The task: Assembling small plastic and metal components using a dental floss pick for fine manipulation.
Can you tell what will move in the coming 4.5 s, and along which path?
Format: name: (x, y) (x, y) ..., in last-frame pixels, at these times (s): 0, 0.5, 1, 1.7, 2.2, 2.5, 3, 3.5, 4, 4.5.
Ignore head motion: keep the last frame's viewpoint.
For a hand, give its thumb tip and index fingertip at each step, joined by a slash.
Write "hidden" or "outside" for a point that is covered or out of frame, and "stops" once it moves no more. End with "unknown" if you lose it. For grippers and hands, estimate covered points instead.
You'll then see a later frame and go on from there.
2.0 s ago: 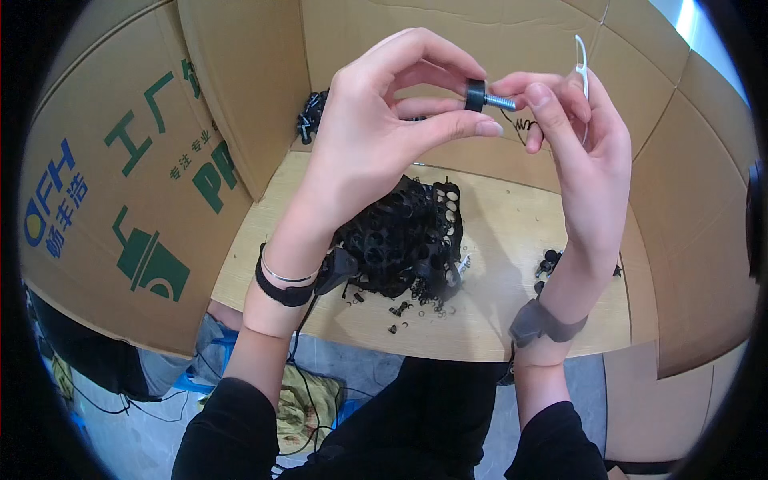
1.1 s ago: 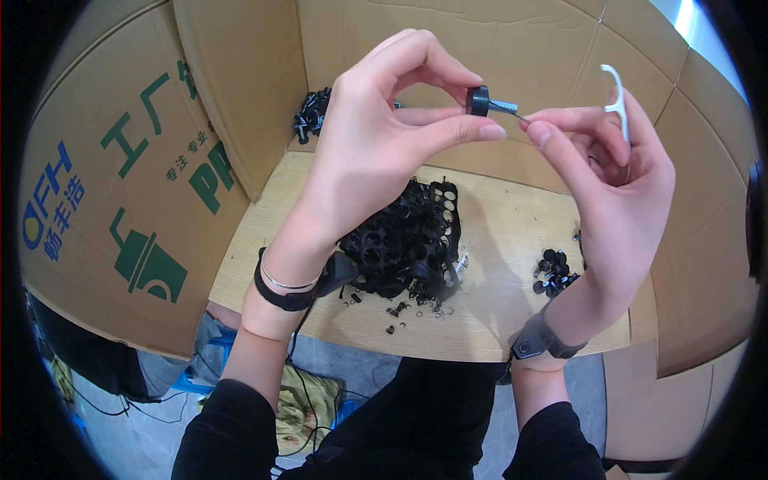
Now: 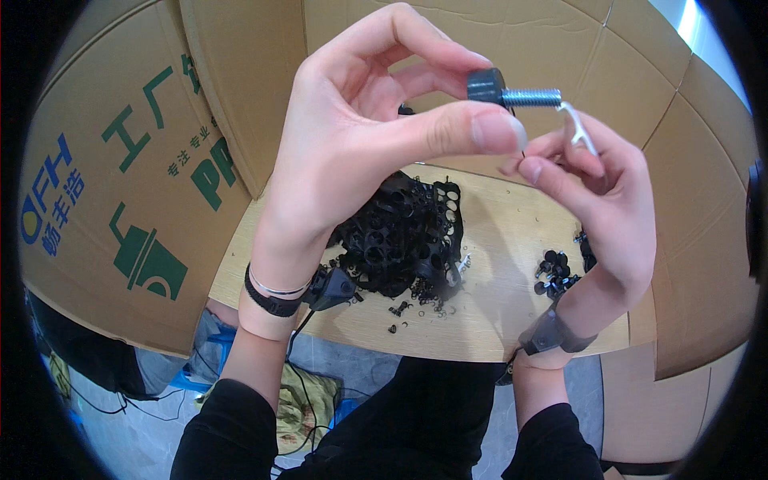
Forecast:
white dental floss pick: (580, 132) (641, 122) (604, 93) (429, 133) (418, 143) (419, 132) (448, 105) (563, 212) (564, 95) (552, 87)
threaded bolt with black rubber head: (500, 94) (509, 107) (515, 98) hidden hidden hidden hidden hidden hidden hidden
threaded bolt with black rubber head: hidden hidden hidden hidden hidden hidden hidden hidden (519, 107) (436, 50)
left hand: (475, 142)/(451, 69) (460, 49)/(491, 107) (495, 97)/(494, 81) (398, 106)/(379, 110) (383, 93)/(322, 68) (318, 53)/(246, 54) outside (304, 7)/(325, 30) (422, 87)/(435, 76) (434, 58)/(437, 42)
right hand: (530, 176)/(534, 149) (526, 127)/(606, 161) (539, 107)/(578, 144) (432, 168)/(443, 160) (423, 180)/(432, 165) (418, 171)/(419, 161) (445, 134)/(460, 125) (554, 248)/(565, 230) (526, 123)/(539, 103) (468, 76)/(484, 61)

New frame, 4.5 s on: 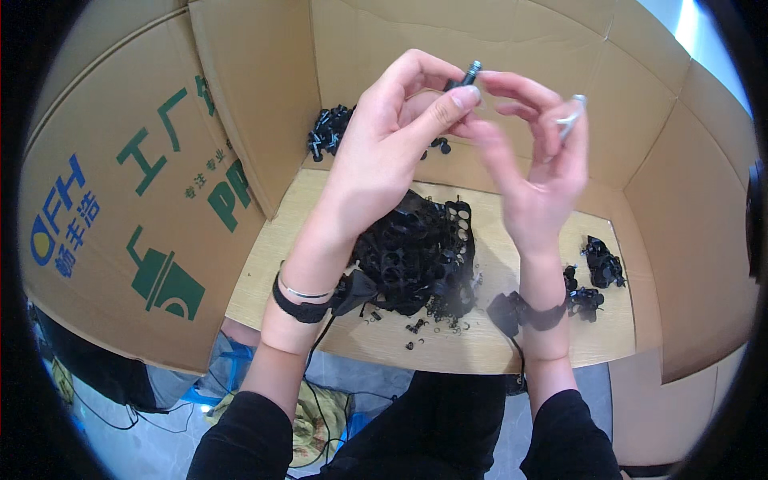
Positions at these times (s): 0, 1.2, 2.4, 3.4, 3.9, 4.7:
white dental floss pick: (569, 121) (664, 208) (673, 266) (693, 236) (647, 151) (664, 171)
threaded bolt with black rubber head: (463, 83) (544, 222) (557, 247) (557, 242) (539, 150) (545, 168)
left hand: (463, 92)/(462, 73) (503, 202)/(546, 183) (522, 238)/(551, 212) (530, 232)/(560, 192) (521, 175)/(538, 114) (524, 173)/(541, 142)
right hand: (494, 110)/(508, 96) (652, 212)/(612, 198) (634, 274)/(620, 233) (694, 271)/(642, 240) (572, 145)/(621, 177) (568, 161)/(625, 190)

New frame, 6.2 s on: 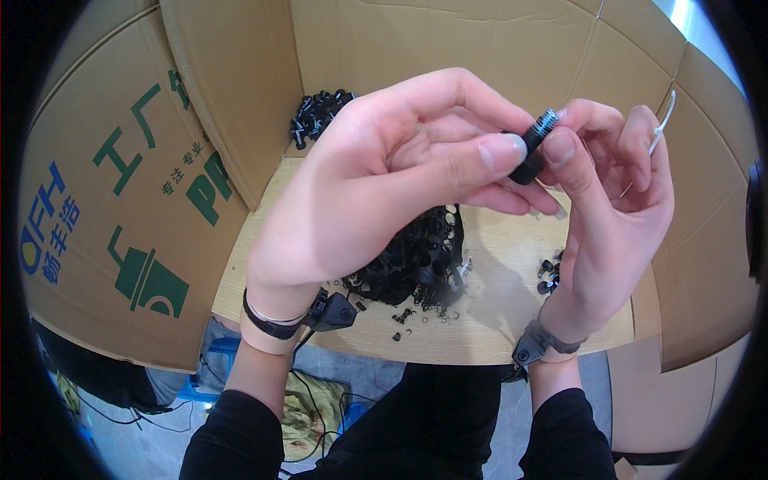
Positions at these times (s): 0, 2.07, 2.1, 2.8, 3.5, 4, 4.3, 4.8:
white dental floss pick: (659, 132) (653, 141) (653, 141) (657, 118) (598, 86) (648, 135) (660, 154) (661, 160)
threaded bolt with black rubber head: (532, 146) (525, 138) (526, 138) (529, 183) (498, 134) (513, 129) (521, 140) (521, 143)
left hand: (499, 131)/(523, 119) (503, 161)/(509, 128) (507, 164)/(511, 129) (494, 109)/(536, 153) (489, 137)/(486, 104) (512, 167)/(509, 81) (516, 184)/(511, 82) (511, 194)/(509, 82)
right hand: (560, 135)/(618, 166) (559, 136)/(616, 176) (560, 136)/(616, 176) (573, 157)/(621, 154) (563, 93)/(561, 106) (634, 143)/(600, 98) (641, 158)/(609, 108) (640, 159)/(610, 109)

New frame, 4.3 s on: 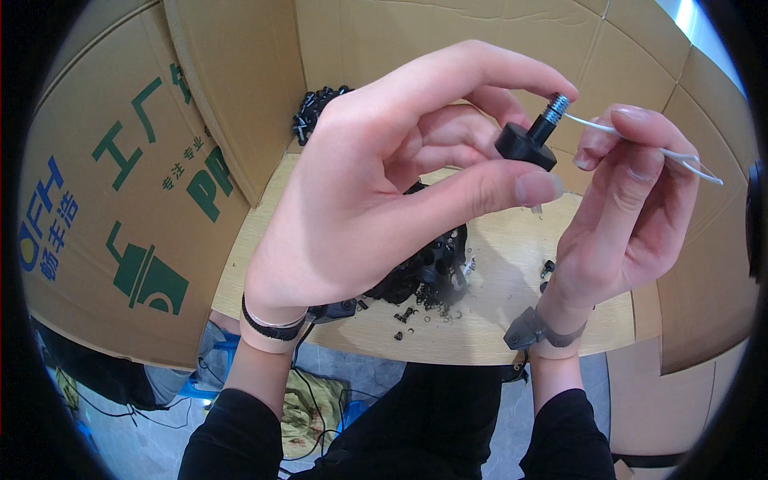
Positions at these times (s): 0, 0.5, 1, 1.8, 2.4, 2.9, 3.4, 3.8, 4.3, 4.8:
white dental floss pick: (672, 156) (673, 162) (678, 193) (687, 223) (687, 216) (638, 124) (667, 151) (664, 154) (692, 229) (695, 246)
threaded bolt with black rubber head: (534, 138) (534, 141) (550, 166) (551, 182) (521, 156) (519, 183) (553, 167) (536, 196) (551, 188) (555, 196)
left hand: (529, 182)/(523, 78) (524, 193)/(522, 79) (537, 207)/(531, 93) (575, 237)/(534, 64) (484, 193)/(510, 116) (471, 176)/(510, 140) (531, 181)/(529, 101) (517, 228)/(536, 104) (540, 201)/(539, 90) (546, 208)/(549, 105)
right hand: (654, 159)/(623, 108) (653, 160)/(624, 109) (653, 191)/(630, 125) (653, 217)/(642, 155) (573, 175)/(637, 206) (545, 146)/(613, 166) (690, 158)/(625, 156) (664, 166)/(620, 171) (682, 233)/(625, 171) (671, 256)/(616, 186)

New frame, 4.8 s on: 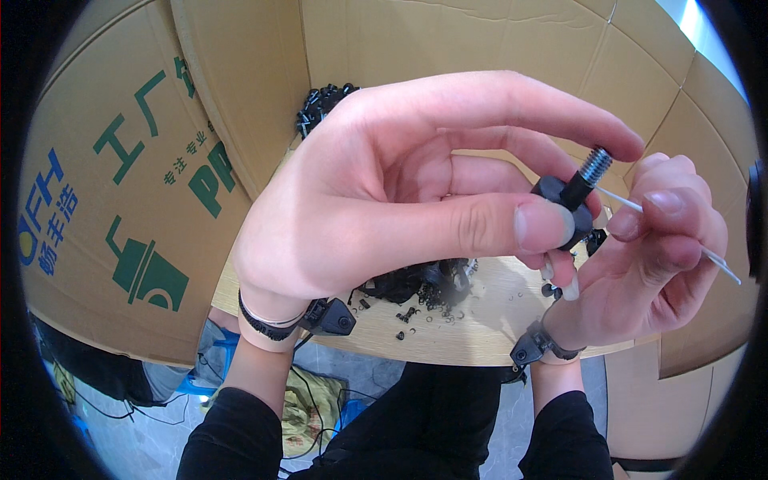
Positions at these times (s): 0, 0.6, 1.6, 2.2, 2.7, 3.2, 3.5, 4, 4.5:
white dental floss pick: (704, 252) (698, 194) (677, 203) (671, 218) (629, 213) (633, 144) (641, 131) (691, 154) (640, 180)
threaded bolt with black rubber head: (570, 199) (551, 165) (536, 173) (533, 173) (503, 165) (528, 152) (497, 93) (479, 71) (535, 115)
left hand: (565, 212)/(562, 108) (534, 162)/(530, 134) (537, 201)/(541, 105) (533, 216)/(543, 106) (499, 202)/(514, 96) (489, 156)/(528, 118) (505, 126)/(518, 57) (481, 73)/(459, 15) (506, 96)/(498, 102)
right hand: (683, 262)/(630, 191) (704, 204)/(654, 204) (661, 201)/(618, 164) (621, 207)/(592, 165) (541, 173)/(598, 207) (560, 139)/(597, 168) (576, 124)/(616, 172) (628, 118)/(642, 167) (557, 147)/(598, 183)

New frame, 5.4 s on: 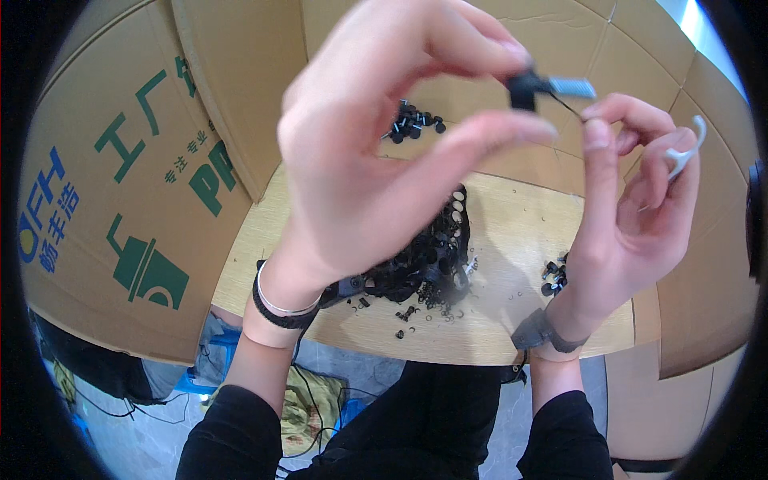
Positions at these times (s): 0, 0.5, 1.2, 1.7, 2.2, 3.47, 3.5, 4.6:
white dental floss pick: (682, 158) (694, 165) (710, 174) (673, 179) (638, 112) (660, 137) (660, 138) (471, 100)
threaded bolt with black rubber head: (538, 89) (526, 110) (540, 113) (532, 150) (505, 79) (537, 105) (535, 105) (435, 135)
left hand: (507, 131)/(507, 70) (512, 143)/(511, 109) (516, 151)/(522, 81) (498, 179)/(524, 118) (493, 119)/(506, 51) (503, 116)/(507, 102) (499, 115)/(503, 101) (431, 147)/(436, 124)
right hand: (599, 129)/(634, 176) (578, 229)/(591, 159) (638, 119)/(663, 184) (564, 152)/(619, 182) (568, 146)/(604, 133) (564, 138)/(610, 168) (562, 139)/(609, 168) (441, 120)/(467, 123)

